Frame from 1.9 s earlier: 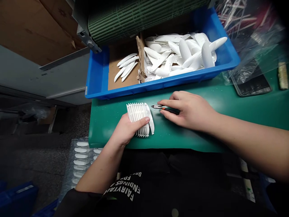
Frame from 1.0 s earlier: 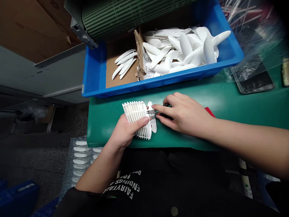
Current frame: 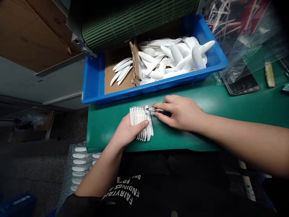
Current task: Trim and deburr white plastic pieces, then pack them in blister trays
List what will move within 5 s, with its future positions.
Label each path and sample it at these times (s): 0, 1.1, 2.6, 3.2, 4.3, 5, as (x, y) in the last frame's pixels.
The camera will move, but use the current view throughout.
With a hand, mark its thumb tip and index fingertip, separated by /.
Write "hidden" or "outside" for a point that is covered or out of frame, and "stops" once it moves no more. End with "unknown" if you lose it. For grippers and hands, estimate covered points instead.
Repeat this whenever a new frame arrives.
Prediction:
black-handled cutting pliers: (159, 111) (152, 116) (155, 112) (152, 116) (154, 114) (152, 116)
left hand: (150, 120)/(146, 110) (147, 120)/(144, 112) (146, 117)/(140, 110) (147, 119)/(142, 113) (148, 117)/(140, 113) (149, 116)/(139, 112)
right hand: (158, 113)/(152, 107) (154, 119)/(150, 111) (155, 116)/(150, 109) (153, 120)/(150, 112) (154, 117)/(149, 110) (152, 119)/(149, 112)

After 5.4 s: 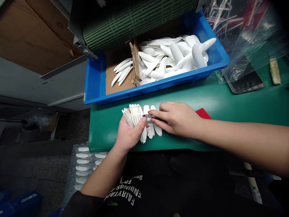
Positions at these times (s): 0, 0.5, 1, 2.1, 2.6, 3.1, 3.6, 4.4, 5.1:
black-handled cutting pliers: (152, 116) (153, 116) (152, 118) (157, 113) (154, 116) (153, 116) (156, 111) (157, 111) (154, 116)
left hand: (148, 116)/(141, 113) (149, 118)/(140, 112) (149, 118)/(143, 113) (148, 115)/(144, 107) stops
right hand: (153, 120)/(150, 113) (154, 120)/(150, 112) (154, 121)/(151, 114) (156, 117)/(151, 110) (155, 119)/(150, 111) (154, 119)/(150, 112) (156, 114)/(151, 108) (156, 115)/(152, 108) (155, 120)/(151, 112)

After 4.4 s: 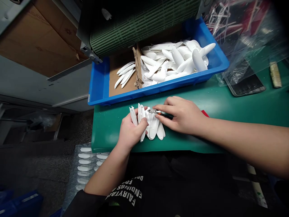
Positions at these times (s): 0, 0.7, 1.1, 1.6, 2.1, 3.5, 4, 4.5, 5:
black-handled cutting pliers: (158, 112) (155, 118) (156, 118) (159, 111) (159, 111) (160, 113) (160, 110) (160, 112) (157, 115)
bunch of white oval plastic pieces: (142, 118) (142, 117) (142, 118) (145, 118) (147, 121) (147, 120) (150, 123) stops
left hand: (147, 118)/(147, 108) (147, 119)/(147, 108) (148, 119)/(147, 108) (149, 116)/(149, 108) (144, 117)/(146, 107) (147, 118)/(149, 108) (142, 114)/(141, 102) (143, 120)/(142, 113) (148, 119)/(147, 116)

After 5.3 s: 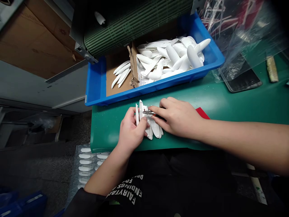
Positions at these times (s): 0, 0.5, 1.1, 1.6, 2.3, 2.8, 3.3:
black-handled cutting pliers: (153, 113) (154, 110) (157, 107) (153, 114) (152, 115) (159, 103) (169, 97)
left hand: (145, 117)/(143, 115) (144, 116)/(144, 113) (136, 115)/(140, 106) (146, 120)/(142, 104) (146, 121)/(143, 104) (144, 117)/(133, 101) (141, 120)/(135, 103)
right hand: (153, 117)/(150, 109) (153, 114)/(149, 108) (155, 111)/(151, 104) (154, 118)/(149, 110) (153, 119)/(149, 111) (157, 107)/(152, 100) (162, 102)/(165, 92)

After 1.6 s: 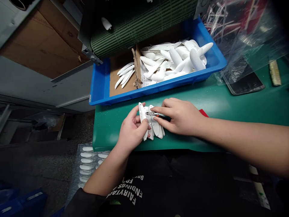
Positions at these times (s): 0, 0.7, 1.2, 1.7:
black-handled cutting pliers: (156, 114) (154, 115) (162, 104) (171, 98)
left hand: (149, 120)/(145, 104) (149, 121)/(146, 105) (146, 117)/(136, 101) (144, 120)/(138, 104)
right hand: (156, 118)/(151, 110) (155, 119)/(151, 111) (159, 108)/(155, 101) (165, 103)/(167, 94)

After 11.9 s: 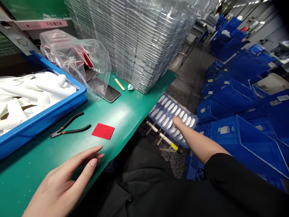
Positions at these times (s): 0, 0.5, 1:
left hand: (97, 161)/(100, 150) (97, 162)/(102, 151) outside/(23, 197)

